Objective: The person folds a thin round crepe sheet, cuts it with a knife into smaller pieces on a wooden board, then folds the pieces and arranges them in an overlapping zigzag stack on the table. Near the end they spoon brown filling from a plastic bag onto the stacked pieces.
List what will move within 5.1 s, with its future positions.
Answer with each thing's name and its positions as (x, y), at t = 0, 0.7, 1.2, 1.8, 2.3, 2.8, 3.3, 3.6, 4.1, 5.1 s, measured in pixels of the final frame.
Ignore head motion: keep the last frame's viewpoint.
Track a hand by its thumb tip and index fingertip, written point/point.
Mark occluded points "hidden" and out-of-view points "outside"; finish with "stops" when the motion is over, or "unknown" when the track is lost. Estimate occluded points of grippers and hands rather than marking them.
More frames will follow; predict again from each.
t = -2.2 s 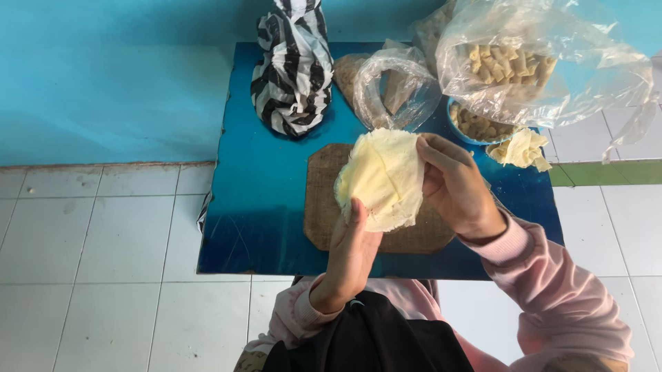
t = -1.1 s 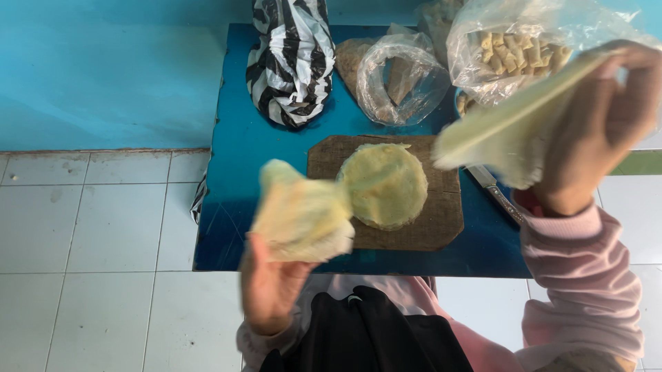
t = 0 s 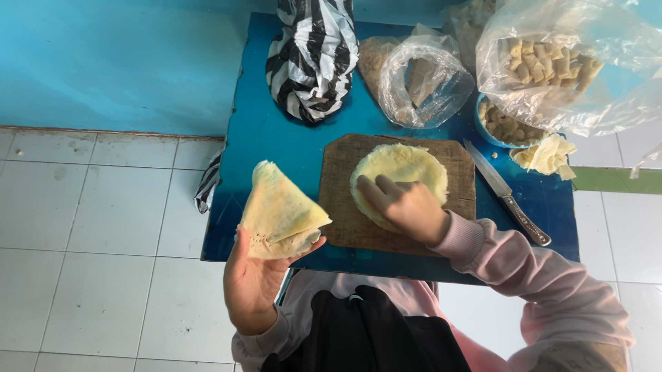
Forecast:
kitchen knife with brown handle: (506, 194) (506, 194) (506, 194) (506, 194) (506, 194) (506, 194) (506, 194) (506, 194) (506, 194) (446, 195)
thin pale yellow crepe sheet: (281, 215) (383, 189) (388, 194) (393, 199) (419, 203) (405, 191) (401, 188) (397, 184) (402, 190) (402, 190)
left hand: (236, 228)/(274, 197) (387, 228)/(381, 178) (385, 238)/(381, 186) (382, 248)/(378, 189) (385, 201)/(387, 188) (388, 176)/(392, 152) (373, 177)/(366, 135) (356, 222)/(364, 208) (382, 212)/(397, 151) (384, 224)/(364, 136)
right hand: (371, 201)/(362, 179) (408, 175)/(392, 171) (406, 169)/(399, 167) (408, 172)/(403, 165) (451, 184)/(452, 175) (416, 163)/(425, 156) (412, 164)/(422, 147) (384, 228)/(373, 207) (490, 221)/(521, 199) (449, 208)/(465, 207)

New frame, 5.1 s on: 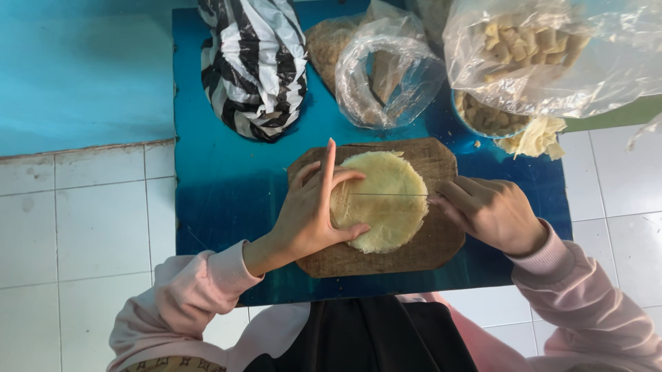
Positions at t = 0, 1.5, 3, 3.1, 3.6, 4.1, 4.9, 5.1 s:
kitchen knife with brown handle: (429, 195) (428, 203) (465, 206) (469, 207) (509, 212) (429, 207) (396, 198) (384, 200)
left hand: (369, 231)/(331, 144) (377, 232)/(388, 174) (376, 235)/(381, 189) (375, 235)/(380, 188) (376, 230)/(383, 182) (362, 229)/(347, 136) (370, 232)/(365, 156) (373, 237)/(355, 146)
right hand: (434, 202)/(452, 198) (445, 213)/(446, 204) (499, 218)/(495, 211) (502, 220)/(500, 211) (523, 232)/(531, 217) (440, 213)/(440, 201) (417, 204)/(411, 196) (405, 207)/(401, 198)

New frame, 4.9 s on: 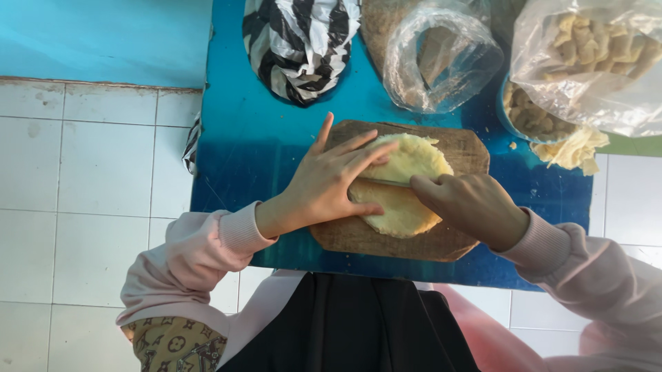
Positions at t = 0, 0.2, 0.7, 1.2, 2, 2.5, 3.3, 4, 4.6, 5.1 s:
kitchen knife with brown handle: (419, 186) (407, 186) (439, 195) (554, 190) (503, 179) (509, 181) stops
thin pale yellow crepe sheet: (400, 185) (400, 185) (400, 185) (400, 185) (400, 185) (401, 185) (398, 179) (396, 176) (428, 117) (423, 175)
left hand: (383, 215)/(396, 138) (386, 221)/(387, 126) (385, 220)/(379, 123) (385, 204)/(384, 124) (390, 148)/(383, 131) (394, 150)/(388, 128) (408, 258)/(410, 200) (407, 234)/(416, 190) (357, 187)/(362, 179) (392, 173)/(391, 152)
right hand: (433, 196)/(430, 187) (421, 197)/(419, 187) (471, 203)/(461, 196) (545, 205)/(576, 206) (484, 183)/(517, 192) (413, 160)/(407, 133) (387, 142)/(391, 126) (387, 118)/(397, 103) (405, 99)/(411, 89) (410, 162)/(404, 140)

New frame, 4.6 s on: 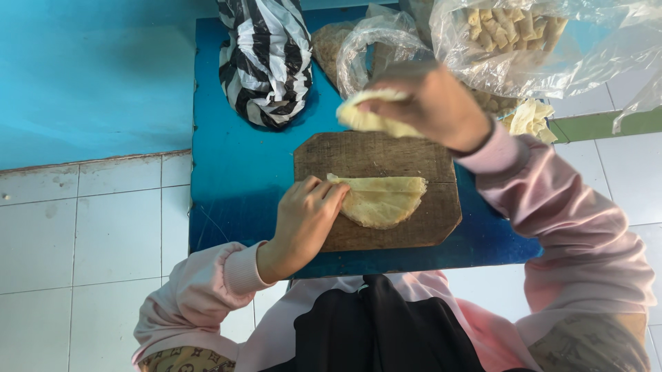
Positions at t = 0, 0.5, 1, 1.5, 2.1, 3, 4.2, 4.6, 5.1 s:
thin pale yellow crepe sheet: (381, 114) (393, 168) (382, 156) (376, 195) (378, 199) (380, 200) (354, 183) stops
left hand: (343, 197)/(345, 188) (368, 175)/(368, 159) (357, 162)/(354, 149) (335, 198)/(342, 193) (350, 203)/(339, 186) (356, 205)/(343, 181) (372, 146)/(372, 110) (360, 208)/(356, 174) (365, 227)/(336, 156)
right hand: (365, 108)/(370, 99) (384, 164)/(376, 146) (409, 165)/(403, 147) (409, 208)/(395, 194) (401, 205)/(400, 194) (407, 198)/(412, 181) (388, 240)/(381, 227) (489, 181)/(514, 169) (492, 197)/(506, 192)

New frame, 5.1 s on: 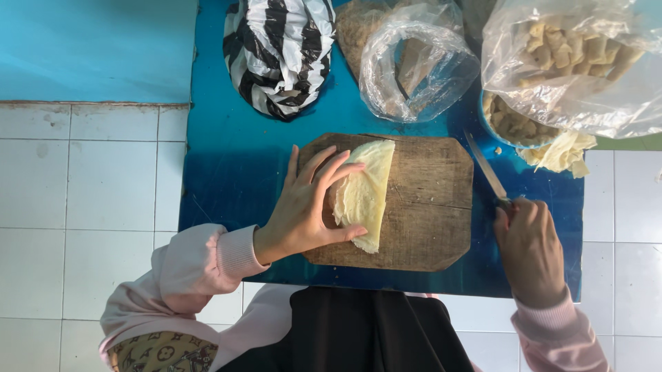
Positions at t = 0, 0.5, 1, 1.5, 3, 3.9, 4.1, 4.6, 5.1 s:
kitchen knife with brown handle: (504, 199) (433, 207) (414, 203) (413, 205) (403, 212) (387, 208) (387, 209) (441, 224) (511, 229)
left hand: (365, 233)/(345, 157) (367, 244)/(336, 158) (369, 249)/(335, 159) (368, 255)/(333, 164) (362, 230)/(369, 195) (360, 230)/(367, 196) (361, 231)/(366, 195) (361, 226)/(361, 193) (365, 208)/(361, 179)
right hand: (502, 214)/(518, 211) (448, 224)/(448, 200) (447, 224)/(431, 197) (453, 234)/(430, 208) (434, 232)/(417, 215) (417, 225)/(406, 214) (433, 230)/(403, 209) (486, 248)/(449, 220) (494, 236)/(523, 229)

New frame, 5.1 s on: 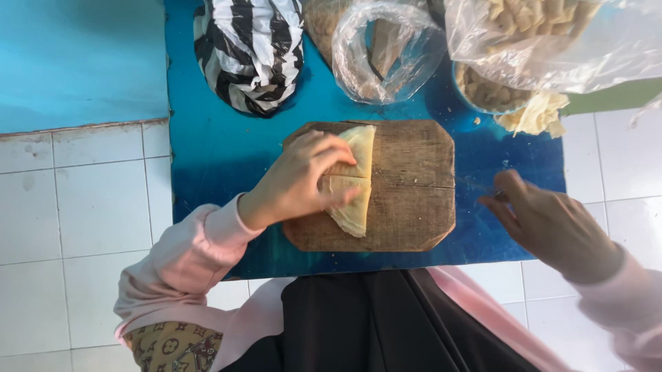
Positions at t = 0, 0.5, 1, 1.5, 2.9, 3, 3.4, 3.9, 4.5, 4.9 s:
wooden cutting board: (369, 186) (369, 186) (369, 186) (369, 186) (338, 192) (341, 190) (346, 194) (317, 203) (263, 21) (255, 39)
kitchen knife with brown handle: (499, 196) (482, 161) (483, 166) stops
thin pale yellow crepe sheet: (351, 180) (351, 180) (351, 180) (351, 180) (341, 208) (350, 206) (356, 210) (335, 223) (290, 29) (272, 44)
wedge-shaped stack of crepe pieces: (355, 152) (348, 144) (358, 140) (369, 152) (316, 153) (316, 153) (317, 161) (287, 173) outside outside
left hand: (356, 194)/(348, 166) (350, 155)/(341, 125) (354, 146)/(350, 105) (357, 134)/(349, 97) (287, 189)/(266, 178) (291, 191)/(271, 184) (295, 196)/(278, 169) (251, 211)/(256, 183) (170, 16)/outside (189, 20)/(204, 6)
right hand: (485, 206)/(511, 195) (473, 172)/(494, 170) (412, 187)/(441, 130) (389, 137)/(380, 120) (407, 196)/(404, 178) (398, 196)/(404, 165) (406, 189)/(413, 160) (386, 194)/(389, 164) outside (308, 13)/(325, 30)

